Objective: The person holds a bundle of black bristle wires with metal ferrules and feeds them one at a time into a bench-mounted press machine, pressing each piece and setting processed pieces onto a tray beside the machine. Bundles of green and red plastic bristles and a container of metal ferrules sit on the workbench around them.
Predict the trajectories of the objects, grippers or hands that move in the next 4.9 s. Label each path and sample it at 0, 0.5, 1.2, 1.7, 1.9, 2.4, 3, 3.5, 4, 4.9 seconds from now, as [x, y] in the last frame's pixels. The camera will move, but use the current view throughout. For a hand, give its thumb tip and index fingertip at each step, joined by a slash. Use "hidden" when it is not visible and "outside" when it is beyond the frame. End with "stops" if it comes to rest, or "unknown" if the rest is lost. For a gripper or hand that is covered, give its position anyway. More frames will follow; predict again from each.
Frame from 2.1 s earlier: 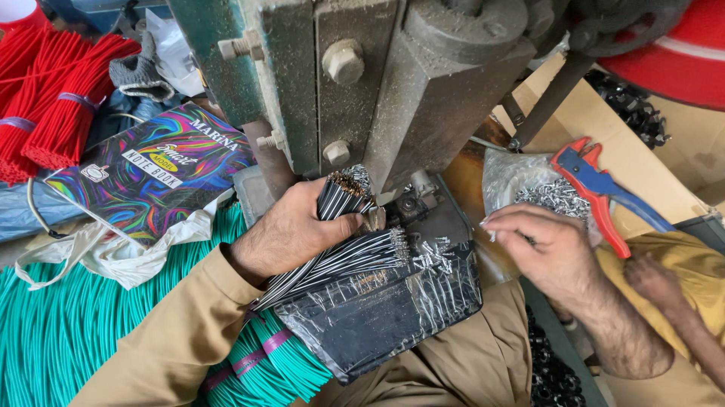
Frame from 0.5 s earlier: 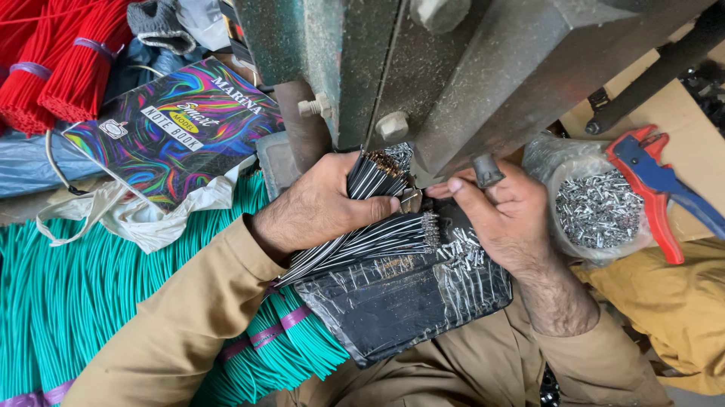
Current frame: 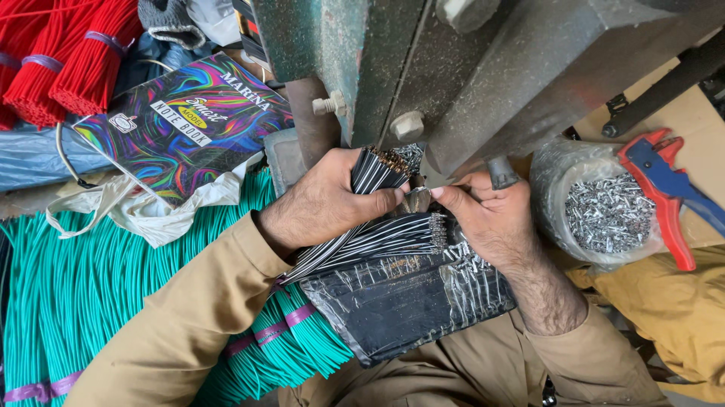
bundle of black white-striped wires: [375, 174] [377, 179] [375, 178] [376, 181] [374, 182] [375, 183] [371, 179] [372, 181] [373, 184] [378, 189]
small metal ferrule: hidden hidden [461, 245] [461, 244] [467, 231] [458, 208] [429, 191] [420, 191] [424, 206] hidden
left hand: [401, 200]/[406, 188] [406, 203]/[409, 189] [402, 204]/[400, 198] [402, 209]/[407, 196] [401, 211]/[402, 197] [401, 210]/[404, 189] [389, 203]/[395, 186] [396, 203]/[397, 194] [399, 210]/[401, 197] [403, 219]/[404, 205]
right hand: [439, 191]/[436, 182] [440, 193]/[441, 195] [466, 245]/[461, 232] [471, 249]/[468, 237] [475, 230]/[474, 221] [467, 206]/[462, 196] [439, 191]/[432, 186] [432, 193]/[431, 192] [442, 209]/[437, 201] [491, 239]/[490, 227]

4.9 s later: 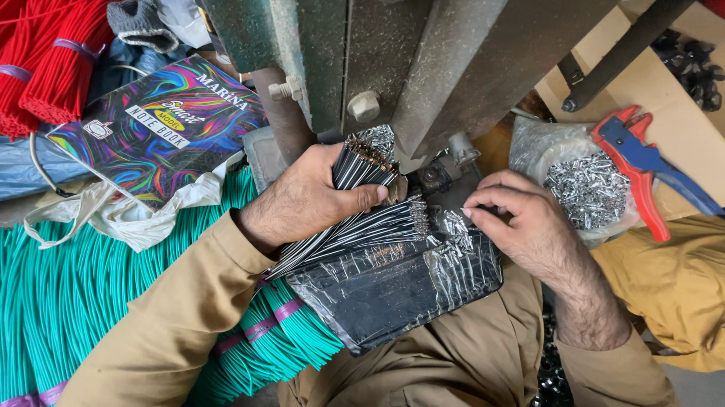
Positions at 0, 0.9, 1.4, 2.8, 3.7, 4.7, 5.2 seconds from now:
small metal ferrule: [464, 211] [433, 177] [400, 174] [398, 174] hidden hidden hidden
left hand: [384, 196]/[385, 183] [373, 187]/[375, 177] [368, 183]/[371, 172] [374, 184]/[379, 169] [377, 191]/[375, 187] [380, 196]/[381, 181] [377, 198]/[380, 179]
right hand: [473, 214]/[472, 203] [445, 174]/[442, 168] [412, 170]/[414, 174] [410, 174]/[408, 174] [457, 204]/[453, 191] [458, 207]/[458, 197] [464, 192]/[465, 187]

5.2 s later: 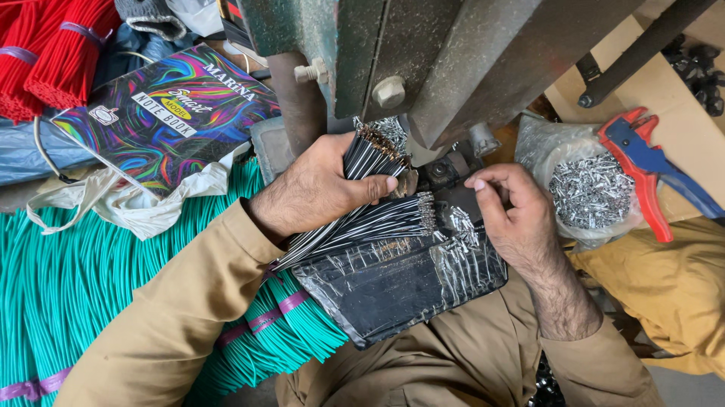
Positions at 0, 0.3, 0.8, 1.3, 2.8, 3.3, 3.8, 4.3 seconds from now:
small metal ferrule: [470, 185] [447, 166] [412, 166] [412, 168] hidden hidden hidden hidden
small metal ferrule: hidden hidden hidden hidden hidden [472, 191] [442, 163] [408, 166]
left hand: [395, 186]/[398, 167] [389, 183]/[393, 169] [385, 174]/[388, 165] [388, 179]/[390, 169] [394, 185]/[397, 173] [394, 189]/[392, 177] [387, 179]/[385, 176] [385, 172]/[384, 167]
right hand: [477, 184]/[479, 179] [460, 170]/[458, 165] [422, 167]/[420, 160] [425, 169]/[421, 165] [475, 212]/[471, 203] [479, 195]/[479, 179] [452, 171]/[450, 165] [422, 167]/[420, 160]

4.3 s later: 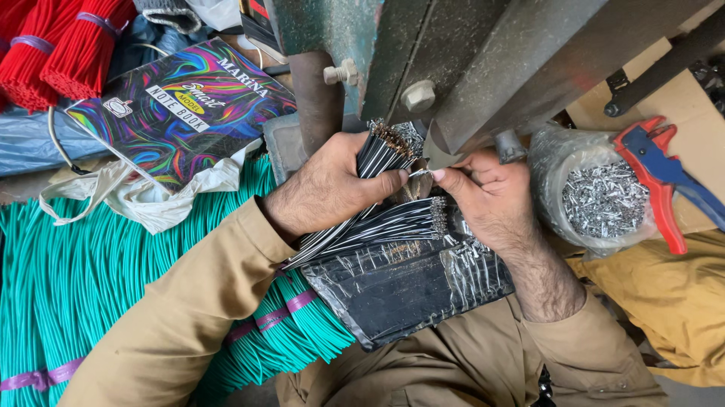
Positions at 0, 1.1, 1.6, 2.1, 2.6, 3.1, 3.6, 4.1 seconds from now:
bundle of black white-striped wires: [383, 155] [390, 166] [388, 168] stops
small metal ferrule: hidden hidden [469, 233] [484, 215] [483, 213] [483, 214] [484, 209] hidden
left hand: [404, 179]/[402, 174] [413, 194]/[415, 186] [411, 199]/[416, 188] [414, 202]/[416, 182] [412, 200]/[412, 185] [408, 199]/[409, 186] stops
right hand: [439, 174]/[437, 166] [487, 223]/[482, 212] [477, 236]/[475, 223] [487, 217]/[486, 210] [489, 214]/[486, 208] [490, 214]/[485, 208] [493, 204]/[489, 200] unknown

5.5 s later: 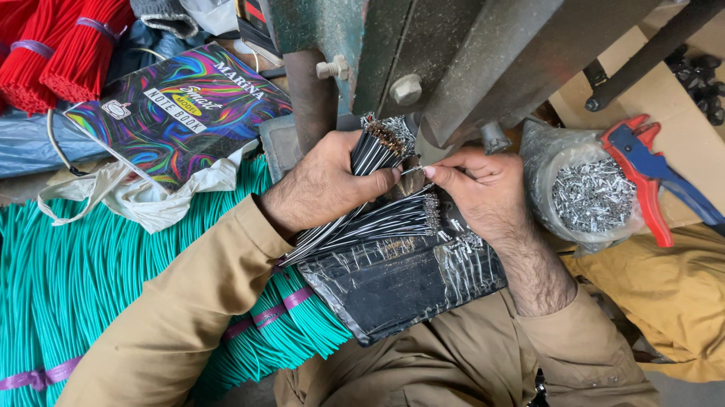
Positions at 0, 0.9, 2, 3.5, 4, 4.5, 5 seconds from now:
small metal ferrule: hidden hidden hidden [453, 222] [462, 202] [425, 167] [420, 166]
right hand: [431, 170]/[431, 166] [465, 203]/[461, 191] [435, 170]/[432, 166] [462, 231]/[454, 216] [468, 199]/[467, 194] [435, 166]/[431, 160] [432, 167]/[431, 165]

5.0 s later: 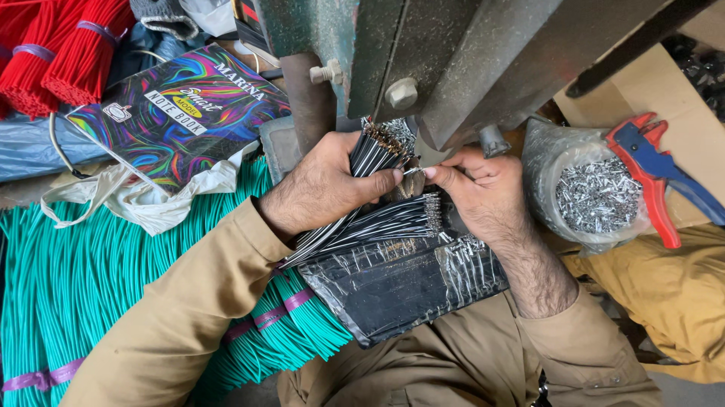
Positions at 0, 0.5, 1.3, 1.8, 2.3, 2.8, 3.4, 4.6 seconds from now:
small metal ferrule: hidden hidden hidden hidden hidden [451, 226] [464, 197] [419, 172]
left hand: [398, 178]/[396, 175] [406, 190]/[409, 181] [397, 178]/[396, 176] [395, 181]/[393, 181] [404, 191]/[410, 184] [397, 191]/[404, 180] [399, 195]/[399, 179] [397, 179]/[392, 181]
right hand: [431, 171]/[430, 169] [435, 172]/[435, 167] [430, 172]/[428, 167] [436, 185]/[432, 172] [461, 236]/[461, 223] [458, 231]/[459, 220] [467, 200]/[465, 188] [430, 174]/[430, 172]

